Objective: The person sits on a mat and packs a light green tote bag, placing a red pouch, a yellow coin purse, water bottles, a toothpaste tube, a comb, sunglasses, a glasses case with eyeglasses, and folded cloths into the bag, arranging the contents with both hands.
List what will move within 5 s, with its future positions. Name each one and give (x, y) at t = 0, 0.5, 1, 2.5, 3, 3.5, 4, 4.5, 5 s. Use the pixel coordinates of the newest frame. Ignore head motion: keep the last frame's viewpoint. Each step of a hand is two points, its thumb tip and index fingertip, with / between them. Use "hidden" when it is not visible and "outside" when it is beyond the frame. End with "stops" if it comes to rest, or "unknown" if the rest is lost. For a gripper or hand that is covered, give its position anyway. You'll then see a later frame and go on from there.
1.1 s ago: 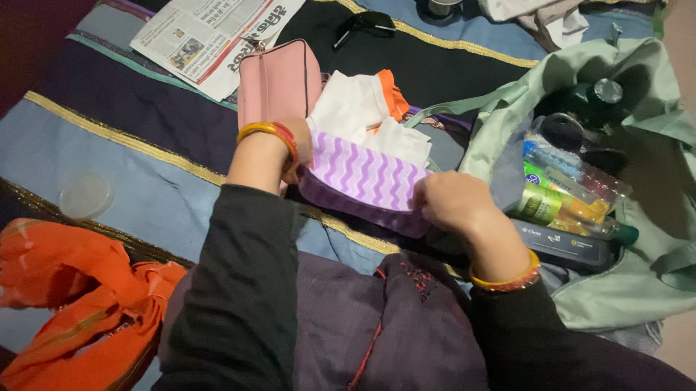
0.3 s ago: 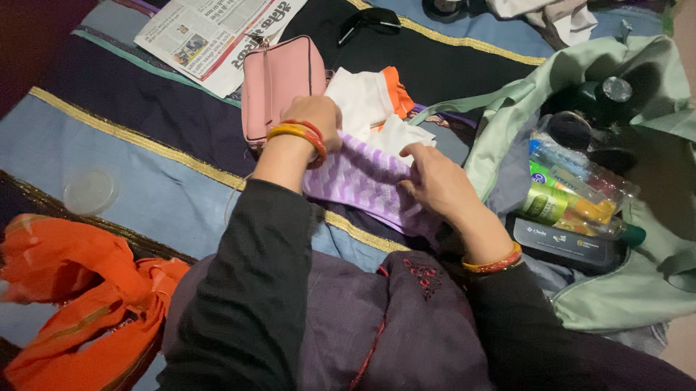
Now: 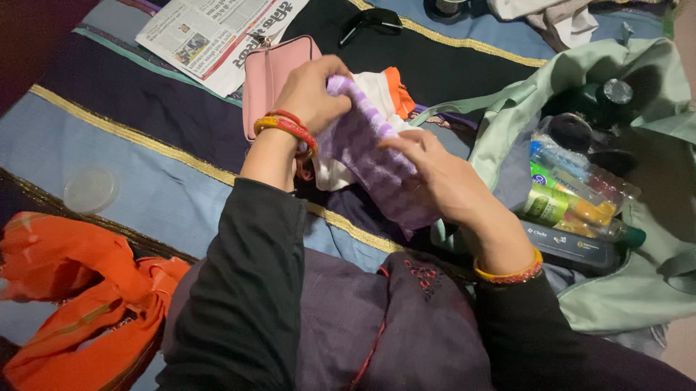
purple zigzag cloth: (372, 152) (399, 136) (429, 121) (394, 150) (391, 160) (387, 157) (421, 121) (455, 110) (629, 203)
left hand: (346, 99)/(346, 79) (370, 87)/(370, 71) (415, 173)/(425, 152) (386, 183)/(393, 147) (375, 149)/(355, 134) (380, 157)/(353, 138) (392, 115)/(393, 116) (427, 102)/(425, 84) (544, 178)/(542, 159)
right hand: (410, 187)/(386, 145) (412, 167)/(425, 128) (437, 128)/(436, 122) (389, 193)/(404, 156) (404, 174)/(428, 147) (400, 175)/(402, 137) (433, 145)/(449, 95) (469, 142)/(503, 82) (620, 222)/(662, 149)

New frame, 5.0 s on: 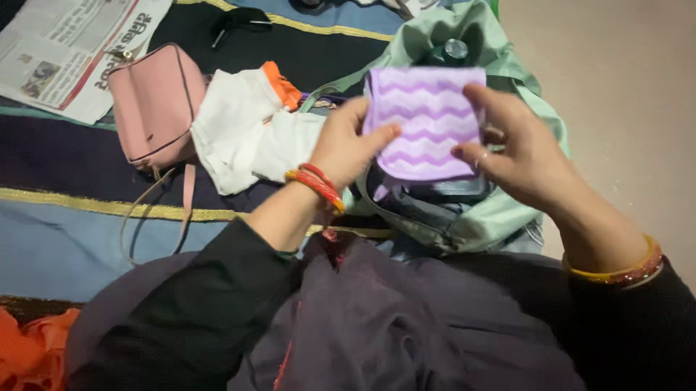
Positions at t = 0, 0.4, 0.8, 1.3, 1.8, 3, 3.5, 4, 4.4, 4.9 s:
purple zigzag cloth: (426, 124) (458, 171) (463, 181) (466, 175) (466, 175) (448, 169) (442, 168) stops
light green tote bag: (462, 136) (462, 136) (462, 136) (458, 138) (464, 136) (447, 129) stops
left hand: (398, 129)/(395, 115) (426, 175)/(419, 153) (427, 199)/(410, 198) (406, 226)/(422, 210) (422, 212)/(426, 203) (434, 218)/(436, 161) (426, 208)/(432, 155) (402, 172)/(412, 130) (341, 180)/(333, 120) (285, 158)/(260, 119)
right hand: (456, 151)/(469, 88) (472, 196)/(476, 148) (475, 207)/(482, 158) (483, 240)/(502, 200) (533, 205)/(541, 197) (430, 206)/(459, 153) (434, 204)/(454, 150) (423, 186)/(453, 122) (380, 191)/(397, 122) (292, 197)/(299, 143)

